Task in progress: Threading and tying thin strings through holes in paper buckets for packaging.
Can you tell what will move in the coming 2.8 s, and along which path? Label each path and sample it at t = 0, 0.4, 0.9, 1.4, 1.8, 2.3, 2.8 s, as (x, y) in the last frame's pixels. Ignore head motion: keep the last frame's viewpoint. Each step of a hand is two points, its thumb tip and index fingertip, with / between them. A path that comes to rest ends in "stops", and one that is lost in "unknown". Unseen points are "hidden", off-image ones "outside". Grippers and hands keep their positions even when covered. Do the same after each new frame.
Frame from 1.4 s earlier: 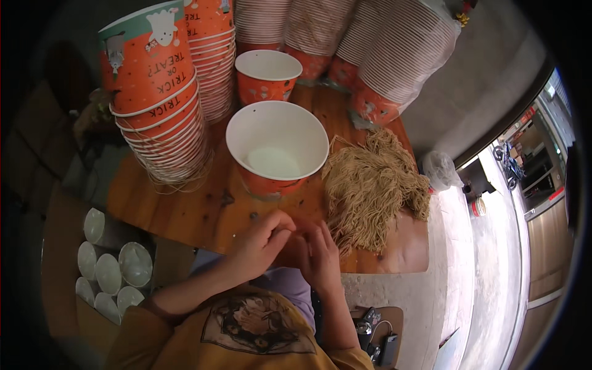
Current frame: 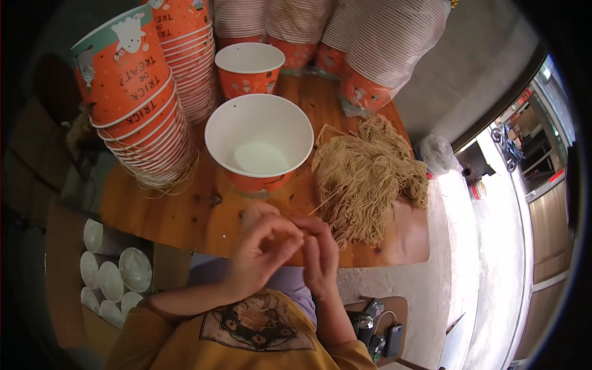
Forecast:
thin tan string: (316, 209) (287, 209) (296, 196) (289, 181) (289, 180) (284, 181) hidden
left hand: (296, 243)/(295, 237) (279, 209)/(277, 205) (274, 201)/(274, 192) (276, 187)/(282, 177) (277, 188)/(282, 175) (277, 186)/(284, 173) (285, 172)/(284, 175)
right hand: (305, 235)/(300, 221) (288, 216)/(291, 209) (298, 196)/(301, 200) (292, 184)/(297, 185) (291, 183)/(296, 183) stops

